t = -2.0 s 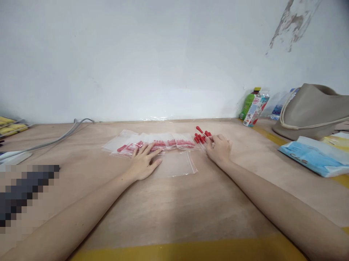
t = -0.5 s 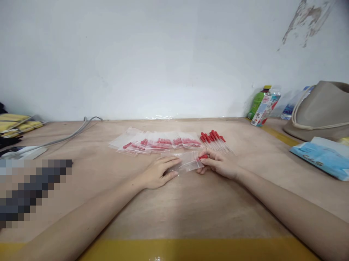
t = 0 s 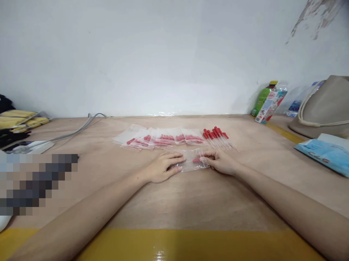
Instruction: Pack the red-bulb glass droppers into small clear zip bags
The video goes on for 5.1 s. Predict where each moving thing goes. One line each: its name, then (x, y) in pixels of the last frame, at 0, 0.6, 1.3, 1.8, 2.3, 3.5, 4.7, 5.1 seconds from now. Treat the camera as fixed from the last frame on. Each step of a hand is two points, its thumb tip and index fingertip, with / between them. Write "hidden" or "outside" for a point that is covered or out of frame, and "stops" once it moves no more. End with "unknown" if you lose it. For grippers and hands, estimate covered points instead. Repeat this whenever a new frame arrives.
red-bulb glass dropper: hidden hidden hidden (212, 134) (215, 146) (187, 163) stops
red-bulb glass dropper: hidden hidden hidden hidden hidden (217, 140) (205, 151) (187, 160)
right hand: (199, 159)/(197, 162) (198, 155)/(203, 159) (213, 138)/(215, 140) (206, 135)/(211, 137) (211, 144)/(223, 136) (212, 143)/(212, 143) (209, 146)/(215, 146) (198, 160)/(196, 161)

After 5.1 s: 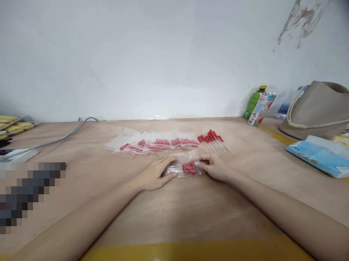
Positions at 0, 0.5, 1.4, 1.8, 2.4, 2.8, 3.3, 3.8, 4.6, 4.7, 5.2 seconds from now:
red-bulb glass dropper: hidden (207, 141) (213, 148) (196, 157) (183, 163) stops
red-bulb glass dropper: hidden hidden hidden hidden hidden (208, 142) (211, 143) (204, 153) (185, 160) (183, 161) (183, 162)
right hand: (195, 165)/(192, 166) (205, 141)/(204, 144) (212, 147)/(219, 140) (201, 156)/(204, 154) (198, 156)/(198, 159) (206, 143)/(207, 144) (209, 141)/(214, 135) (207, 148)/(211, 146) (193, 156)/(192, 159) (191, 157)/(193, 159) (191, 160)/(193, 160)

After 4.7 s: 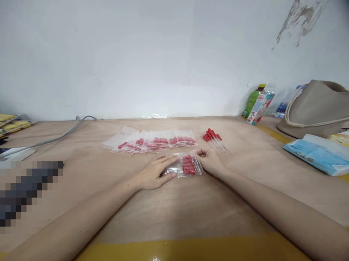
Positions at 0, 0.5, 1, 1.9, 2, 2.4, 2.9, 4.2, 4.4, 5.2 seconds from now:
small clear zip bag: (184, 165) (184, 166) (200, 136) (190, 137) stops
small clear zip bag: hidden hidden hidden (112, 141) (114, 141) (114, 129) (188, 170) (186, 168) stops
red-bulb glass dropper: (182, 173) (182, 173) (199, 140) hidden hidden hidden hidden hidden hidden hidden
red-bulb glass dropper: (182, 169) (182, 169) (201, 137) hidden hidden hidden hidden hidden hidden hidden
red-bulb glass dropper: (181, 166) (181, 166) (202, 135) hidden hidden hidden hidden hidden hidden hidden
red-bulb glass dropper: (181, 163) (181, 163) (203, 133) hidden hidden hidden hidden hidden hidden hidden
red-bulb glass dropper: (182, 159) (181, 161) (204, 131) hidden hidden hidden hidden hidden hidden hidden
red-bulb glass dropper: hidden hidden hidden hidden hidden hidden (220, 142) (212, 147) (213, 147) (199, 160)
left hand: (175, 174)/(181, 158) (175, 175)/(181, 159) (173, 172)/(177, 154) (115, 139)/(113, 135) (115, 143)/(113, 142) (107, 131)/(109, 130) (171, 166)/(175, 161) (177, 178)/(183, 166) stops
right hand: (189, 156)/(191, 157) (189, 158)/(192, 159) (215, 134)/(214, 133) (201, 149)/(201, 152) (200, 150)/(201, 153) (211, 143)/(212, 144) (216, 141)/(218, 142) (206, 150)/(216, 135) (208, 148)/(218, 135) (205, 157)/(207, 156)

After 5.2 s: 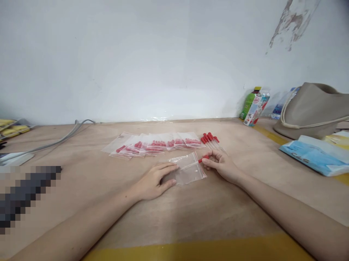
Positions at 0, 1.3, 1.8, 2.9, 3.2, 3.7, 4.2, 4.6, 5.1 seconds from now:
red-bulb glass dropper: (196, 162) (188, 172) stops
red-bulb glass dropper: hidden hidden hidden (210, 134) (213, 151) (210, 155) (192, 168) (185, 172) (182, 173)
right hand: (203, 160)/(205, 158) (195, 167)/(193, 171) (195, 166)/(199, 168) (209, 138)/(211, 138) (206, 153)/(217, 140) (209, 152)/(217, 147) (199, 168)/(197, 168) (197, 178)/(196, 174) (195, 177)/(195, 178)

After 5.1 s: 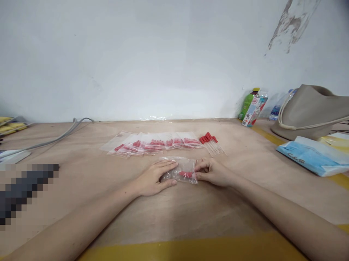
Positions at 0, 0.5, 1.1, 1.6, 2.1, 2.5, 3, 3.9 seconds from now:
red-bulb glass dropper: hidden hidden hidden (209, 144) (212, 150) (201, 157) (182, 170) (182, 170)
right hand: (192, 177)/(193, 178) (193, 174)/(193, 168) (204, 163)/(203, 162) (206, 148)/(206, 148) (207, 147)/(215, 135) (204, 153)/(207, 152) (197, 170)/(190, 169) (208, 138)/(211, 141)

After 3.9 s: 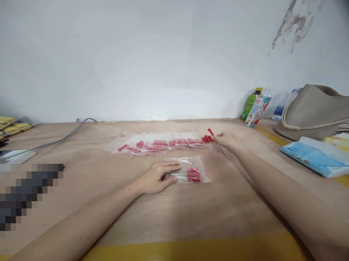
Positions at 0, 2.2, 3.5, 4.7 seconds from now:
red-bulb glass dropper: (215, 138) (185, 167) stops
red-bulb glass dropper: hidden hidden (197, 158) (183, 163)

